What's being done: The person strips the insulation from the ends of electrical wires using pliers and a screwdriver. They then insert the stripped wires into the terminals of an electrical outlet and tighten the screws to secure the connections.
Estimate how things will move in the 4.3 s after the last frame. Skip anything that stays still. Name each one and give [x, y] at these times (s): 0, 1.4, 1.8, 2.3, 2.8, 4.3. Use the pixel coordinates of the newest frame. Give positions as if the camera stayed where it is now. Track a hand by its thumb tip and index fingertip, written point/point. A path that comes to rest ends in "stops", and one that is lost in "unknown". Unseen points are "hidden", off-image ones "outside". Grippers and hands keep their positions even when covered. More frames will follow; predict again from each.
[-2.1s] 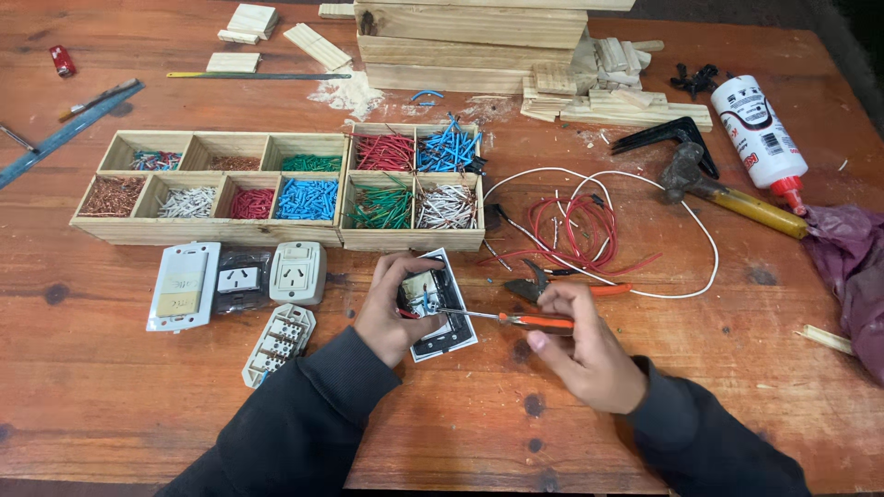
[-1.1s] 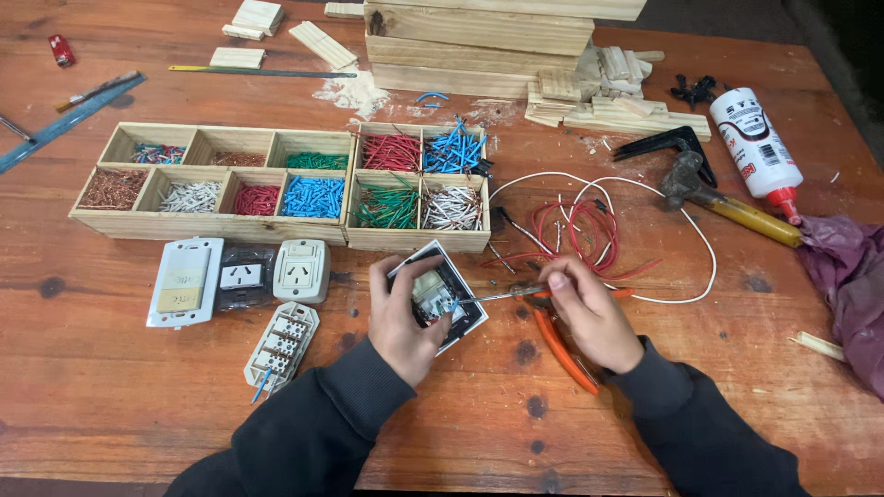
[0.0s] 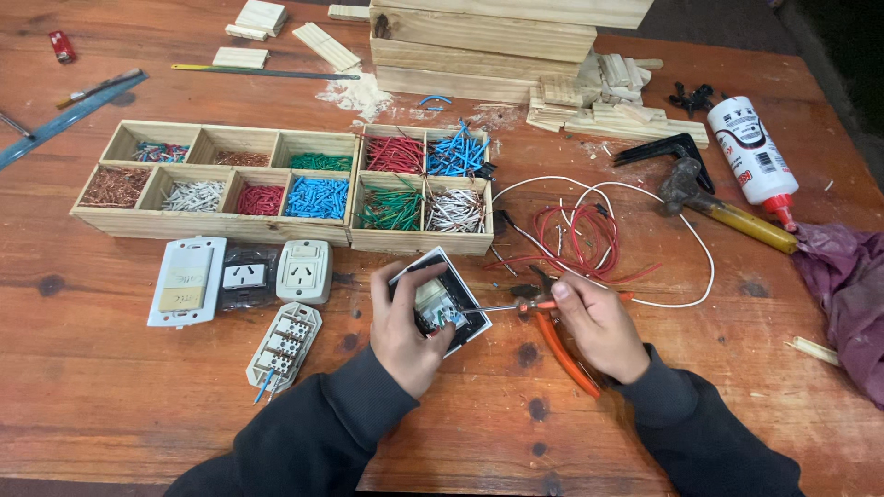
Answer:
black-framed outlet with white faceplate: [442, 301] [441, 293] [440, 291] [438, 297] [436, 298] [470, 327]
orange-handled screwdriver: [528, 305] [530, 300] [528, 295] [528, 308] [532, 316] [481, 362]
left hand: [451, 325]/[442, 270] [453, 309]/[439, 253] [453, 307]/[439, 250] [449, 316]/[438, 263] [437, 322]/[445, 270] [465, 320]/[468, 274]
right hand: [562, 285]/[552, 309] [565, 309]/[558, 286] [560, 306]/[553, 281] [559, 302]/[551, 298] [554, 297]/[572, 331] [523, 327]/[514, 294]

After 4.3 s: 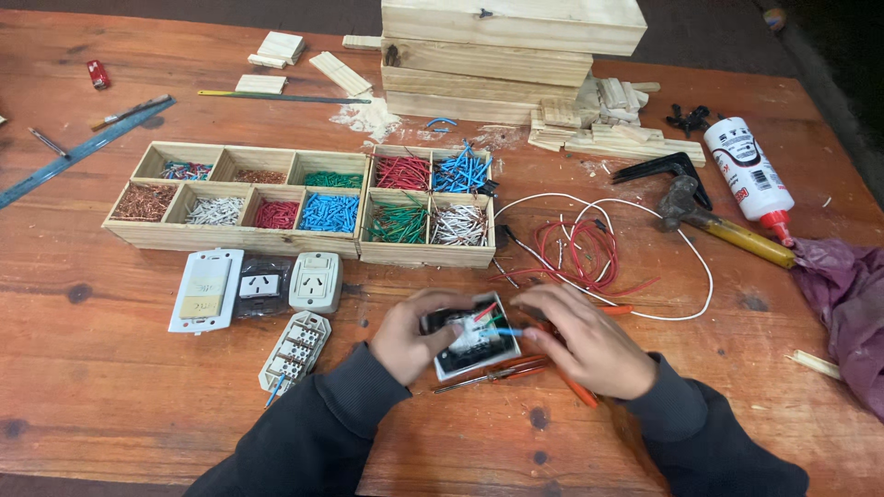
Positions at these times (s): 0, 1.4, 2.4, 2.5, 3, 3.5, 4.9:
black-framed outlet with white faceplate: [472, 335] [402, 308] [370, 304] [370, 305] [355, 302] [345, 305] [345, 305]
off-white outlet box: [315, 282] [309, 283] [338, 290] [336, 289] [293, 263] [368, 314] [468, 330]
left hand: [468, 330]/[472, 286] [314, 288]/[312, 265] [339, 317]/[349, 254] [337, 315]/[349, 252] [312, 310]/[310, 217] [370, 368]/[325, 293] [470, 369]/[454, 302]
right hand: [524, 336]/[515, 304] [419, 338]/[432, 320] [393, 334]/[399, 313] [395, 334]/[401, 315] [380, 336]/[383, 310] [407, 349]/[395, 279] [502, 354]/[491, 309]

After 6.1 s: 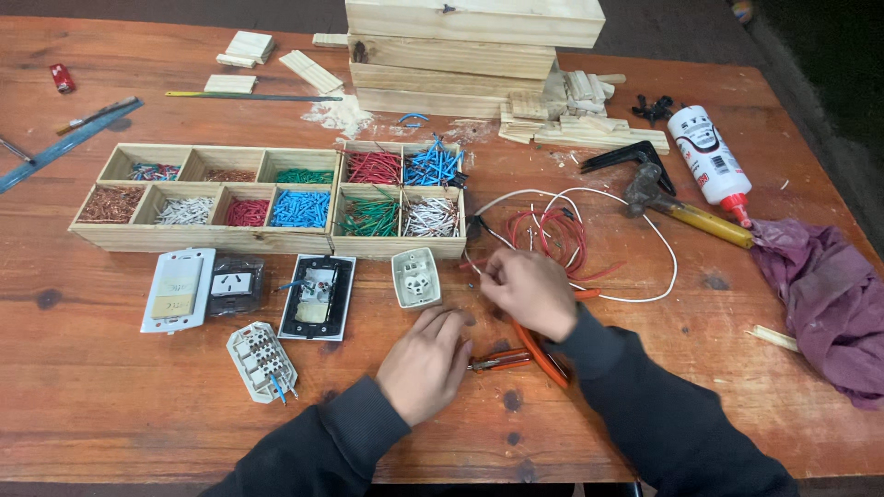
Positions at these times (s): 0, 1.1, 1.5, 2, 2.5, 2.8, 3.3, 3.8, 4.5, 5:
orange-handled cutting pliers: [532, 338] [532, 338] [532, 338] [537, 299] [501, 313] [483, 319] [479, 340] [494, 331] [525, 303] [493, 301]
left hand: [468, 344]/[472, 326] [445, 309]/[463, 289] [435, 316]/[463, 294] [424, 312]/[457, 276] [438, 295]/[454, 266] [439, 306]/[459, 279] [444, 333]/[475, 291] [441, 331]/[465, 270] [453, 323]/[458, 281] [437, 298]/[458, 316]
right hand: [485, 273]/[500, 278] [529, 268]/[532, 249] [522, 289]/[527, 268] [548, 358]/[562, 307] [525, 364]/[518, 328] [509, 372]/[501, 355] [520, 396]/[508, 380] [520, 390]/[495, 347] [540, 358]/[543, 291] [495, 320]/[502, 287]

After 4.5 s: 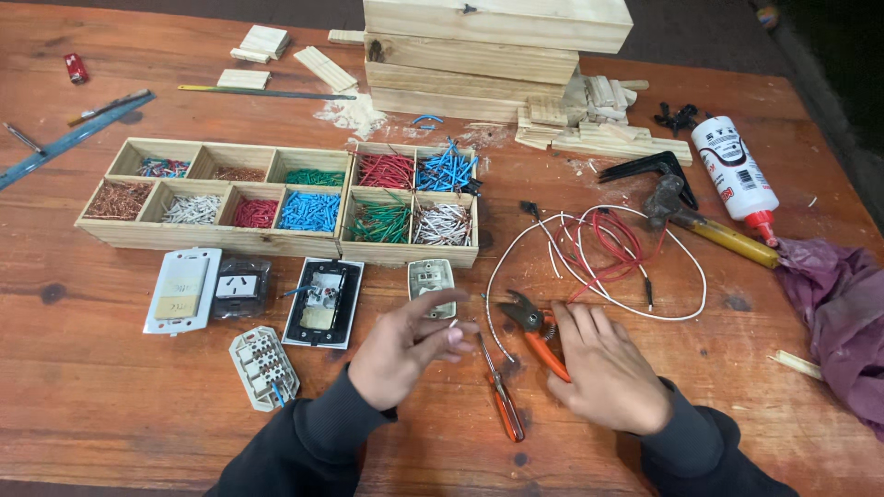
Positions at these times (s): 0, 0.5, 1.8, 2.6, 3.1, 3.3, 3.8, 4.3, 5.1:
orange-handled cutting pliers: [540, 329] [521, 329] stops
short white wire piece: [453, 324] [443, 310] [429, 314] [402, 317] [440, 329] [455, 341] [470, 358] [478, 375] [463, 352]
left hand: [460, 337]/[467, 293] [445, 310]/[466, 329] [428, 322]/[451, 307] [395, 322]/[412, 312] [429, 323]/[433, 341] [440, 323]/[448, 355] [476, 364]/[484, 357] [475, 368]/[492, 358] [457, 351]/[466, 345]
right hand: [548, 374]/[554, 304] [503, 334]/[512, 299] [479, 301]/[482, 292] [324, 220]/[319, 211] [442, 339]/[434, 320] [468, 347]/[470, 345] [481, 354]/[472, 357] [483, 365]/[474, 360] [483, 376]/[471, 354]

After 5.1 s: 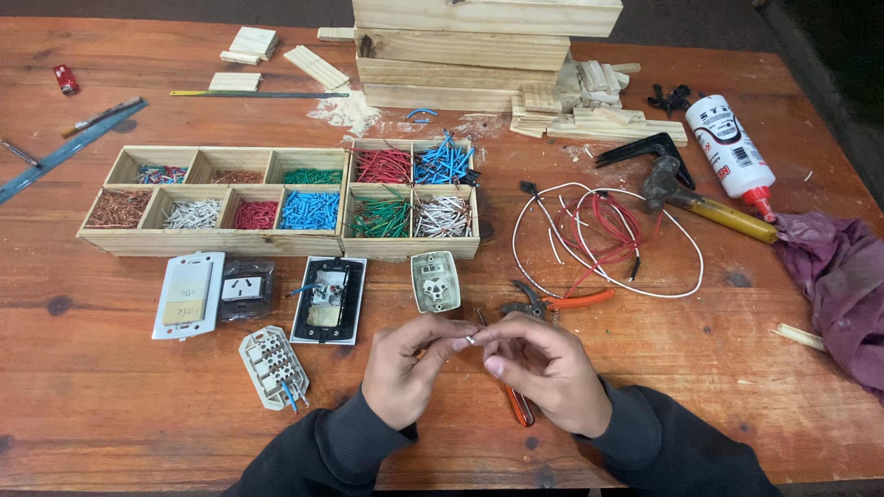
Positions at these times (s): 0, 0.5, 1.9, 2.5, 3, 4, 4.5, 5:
orange-handled cutting pliers: [547, 305] [547, 305] [529, 315] [532, 329] [499, 344] [503, 342] [499, 342] [509, 366]
short white wire piece: [470, 340] [463, 326] [434, 297] [431, 287] [459, 295] [469, 305] [473, 300] [472, 328]
left hand: [463, 339]/[472, 332] [460, 333]/[466, 326] [438, 306]/[428, 312] [421, 296]/[427, 291] [451, 309]/[450, 307] [469, 323]/[459, 301] [470, 318]/[463, 307] [466, 337]/[460, 366]
right hand: [490, 361]/[477, 341] [491, 352]/[481, 337] [537, 351]/[512, 304] [514, 352]/[511, 336] [492, 371]/[492, 354] [494, 370]/[501, 359] [491, 367]/[487, 352] [506, 387]/[500, 365]

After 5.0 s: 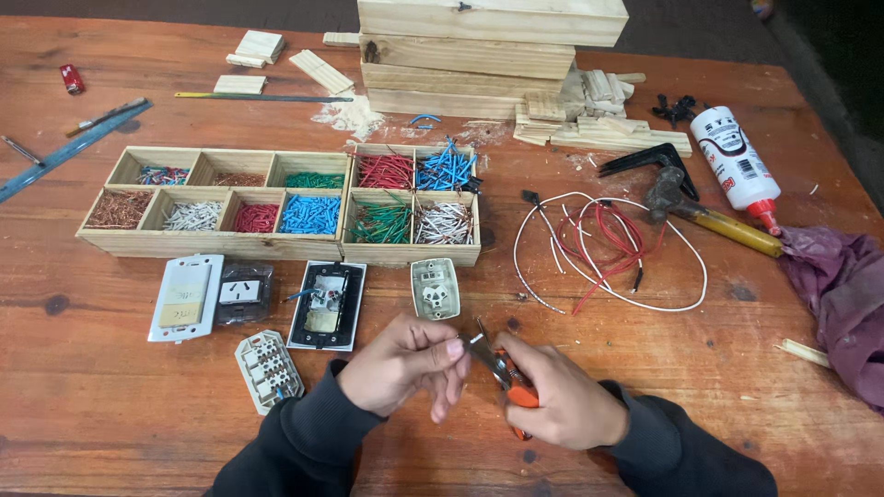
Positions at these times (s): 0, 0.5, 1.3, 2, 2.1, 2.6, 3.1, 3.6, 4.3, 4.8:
orange-handled cutting pliers: [511, 380] [501, 364] [510, 368] [507, 367] [512, 370] [508, 364] [507, 361] [508, 357] [509, 362] [539, 329]
short white wire piece: [474, 340] [473, 316] [478, 327] [475, 318] [479, 321] [478, 314] [475, 311] stops
left hand: [467, 349]/[460, 378] [443, 327]/[452, 314] [469, 332]/[468, 363] [462, 328]/[475, 339] [465, 326]/[479, 354] [461, 322]/[472, 357] [463, 320]/[468, 351] [463, 319]/[464, 330] [464, 321]/[473, 348] [457, 323]/[463, 348]
right hand: [507, 400]/[501, 377] [490, 385]/[499, 374] [500, 391]/[486, 366] [499, 389]/[501, 371] [499, 389]/[500, 374] [496, 386]/[493, 372] [493, 379]/[495, 367] [492, 377]/[498, 365] [493, 390]/[493, 380] [509, 379]/[509, 367]

